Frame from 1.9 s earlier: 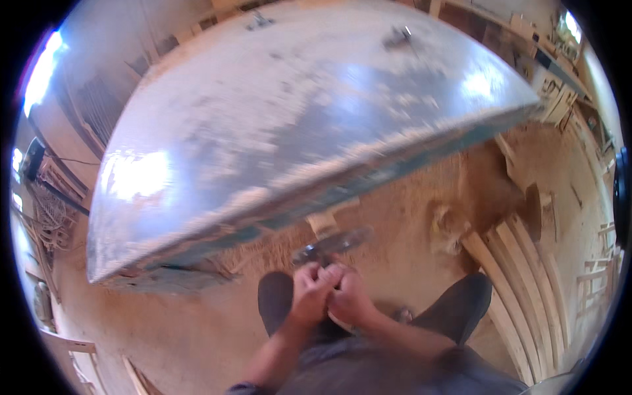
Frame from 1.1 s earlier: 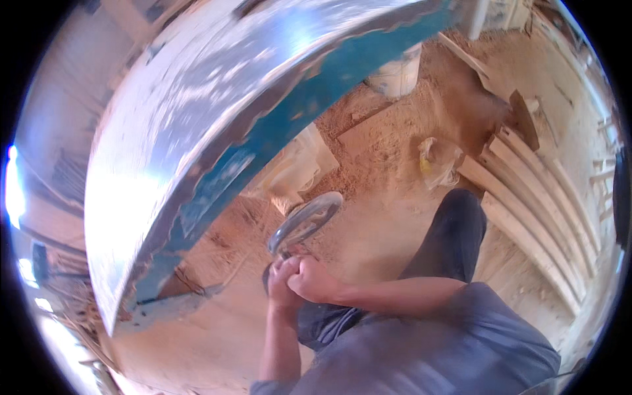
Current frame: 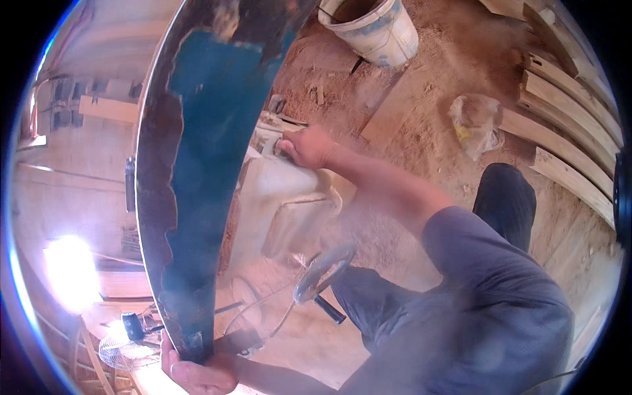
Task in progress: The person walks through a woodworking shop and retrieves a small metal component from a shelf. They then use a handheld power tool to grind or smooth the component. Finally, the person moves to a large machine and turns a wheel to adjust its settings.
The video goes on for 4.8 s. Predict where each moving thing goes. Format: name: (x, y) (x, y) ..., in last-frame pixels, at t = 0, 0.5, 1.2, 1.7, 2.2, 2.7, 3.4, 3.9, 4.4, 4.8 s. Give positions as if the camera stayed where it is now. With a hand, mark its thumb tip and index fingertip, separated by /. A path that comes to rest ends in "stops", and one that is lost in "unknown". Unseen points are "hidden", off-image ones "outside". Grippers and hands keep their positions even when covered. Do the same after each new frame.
metal handwheel with black crank handle: (324, 274) (324, 274) (324, 274) (324, 274) (324, 274) (336, 258) (344, 255) (334, 253) (342, 251) (349, 242)
left hand: (177, 361)/(171, 342) (173, 354)/(170, 336) (184, 367)/(179, 350) (178, 353)/(170, 336) (213, 382)/(202, 368) (324, 298)/(321, 289) (338, 290)/(339, 286) (357, 248)/(363, 238) (361, 257)/(369, 249) (365, 247)/(374, 240)
right hand: (282, 146)/(290, 145) (285, 129)/(284, 131) (270, 114)/(265, 109) (289, 115)/(287, 104) (350, 291)/(351, 297) (335, 300)/(334, 306) (343, 298)/(333, 299) (361, 258)/(352, 260) (364, 252)/(363, 255) (374, 254)/(372, 257)

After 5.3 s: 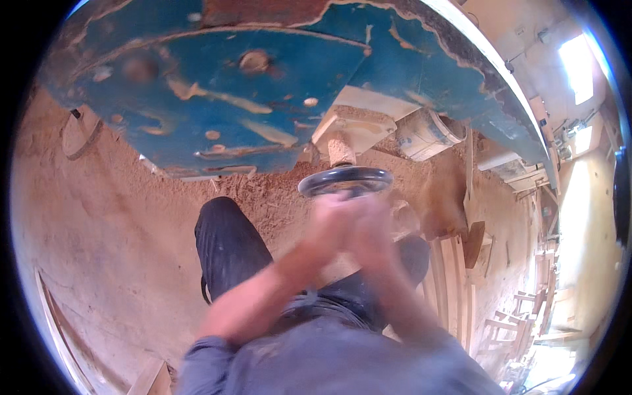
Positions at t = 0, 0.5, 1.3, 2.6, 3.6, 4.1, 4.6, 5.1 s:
metal handwheel with black crank handle: (345, 183) (352, 188) (348, 185) (350, 210) (390, 211) (397, 210) (368, 195) (339, 181)
left hand: (359, 200)/(366, 200) (330, 213)/(338, 217) (338, 214)/(343, 214) (329, 215)/(334, 228) (345, 225)/(350, 230) (346, 226)/(345, 232) (326, 223)/(332, 216) (385, 201)/(392, 208)
right hand: (340, 213)/(332, 210) (314, 229)/(310, 218) (329, 224)/(326, 220) (327, 223)/(324, 220) (348, 260)/(346, 258) (348, 259)/(346, 254) (337, 241)/(332, 246) (371, 207)/(365, 207)

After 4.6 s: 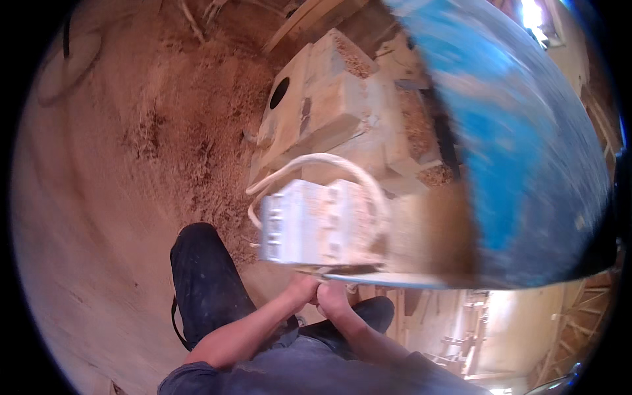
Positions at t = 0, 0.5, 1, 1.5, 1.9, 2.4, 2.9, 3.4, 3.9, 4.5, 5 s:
metal handwheel with black crank handle: (363, 255) (348, 241) (323, 235) (346, 239) (347, 243) (339, 239) (340, 240) (326, 236) (326, 238) (335, 241) (323, 233)
left hand: (328, 275)/(330, 268) (378, 264)/(379, 270) (317, 259)/(316, 262) (320, 256)/(322, 259) (376, 263)/(374, 267) (357, 267)/(355, 268) (332, 262)/(332, 264) (322, 262)/(321, 266) (338, 265)/(340, 266) (315, 264)/(316, 270) (341, 268)/(342, 273)
right hand: (321, 287)/(315, 290) (367, 267)/(363, 267) (308, 272)/(299, 265) (309, 263)/(298, 255) (358, 263)/(350, 261) (338, 268)/(331, 263) (299, 258)/(296, 248) (296, 264)/(290, 257) (334, 262)/(329, 257) (291, 268)/(288, 258) (304, 266)/(300, 259)

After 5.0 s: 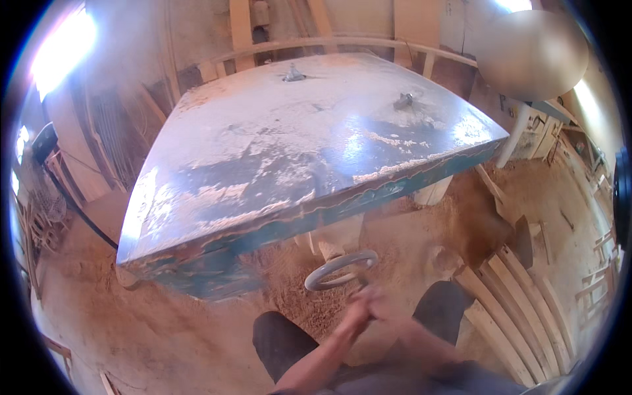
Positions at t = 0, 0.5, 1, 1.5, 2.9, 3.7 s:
left hand: (369, 290)/(373, 294) (365, 295)/(367, 300) (333, 299)/(341, 299) (330, 304)/(335, 305) (330, 287)/(338, 288) (364, 293)/(371, 292)
right hand: (346, 303)/(342, 300) (354, 299)/(350, 298) (330, 304)/(326, 302) (326, 312)/(322, 308) (321, 304)/(312, 305) (351, 309)/(345, 309)

